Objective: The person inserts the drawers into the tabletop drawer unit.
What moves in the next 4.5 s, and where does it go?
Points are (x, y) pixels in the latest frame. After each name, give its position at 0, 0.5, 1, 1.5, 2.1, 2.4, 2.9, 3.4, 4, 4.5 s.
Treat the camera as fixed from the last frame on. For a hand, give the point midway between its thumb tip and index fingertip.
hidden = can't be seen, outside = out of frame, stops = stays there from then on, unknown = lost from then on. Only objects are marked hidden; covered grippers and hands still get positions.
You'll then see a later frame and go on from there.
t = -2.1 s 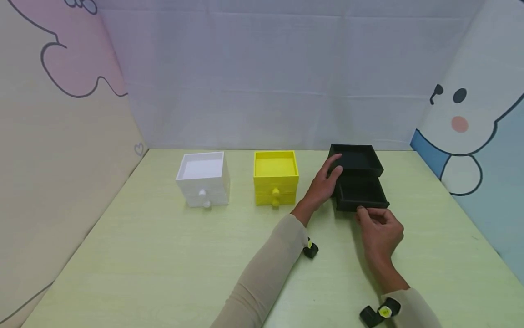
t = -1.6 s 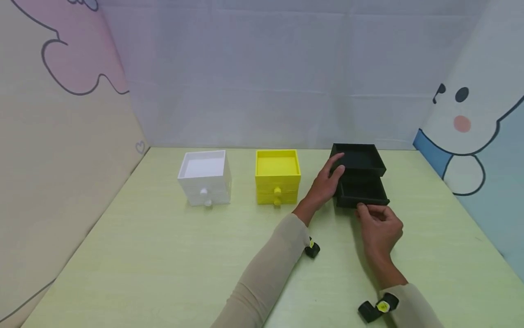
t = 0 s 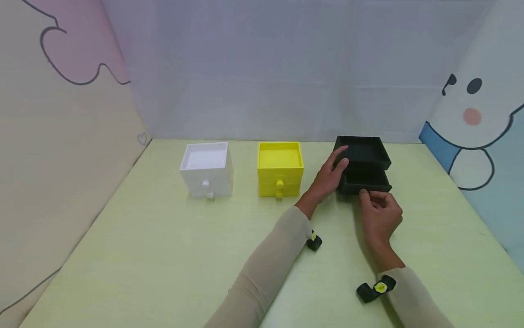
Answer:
black plastic drawer: (365, 181) (364, 180) (364, 179) (364, 178) (364, 179) (364, 178) (363, 178) (364, 176) (364, 173) (365, 169)
right hand: (366, 191) (365, 191) (364, 188) (364, 186) (365, 185) (363, 183) (363, 180) (363, 178) (362, 176) (360, 174)

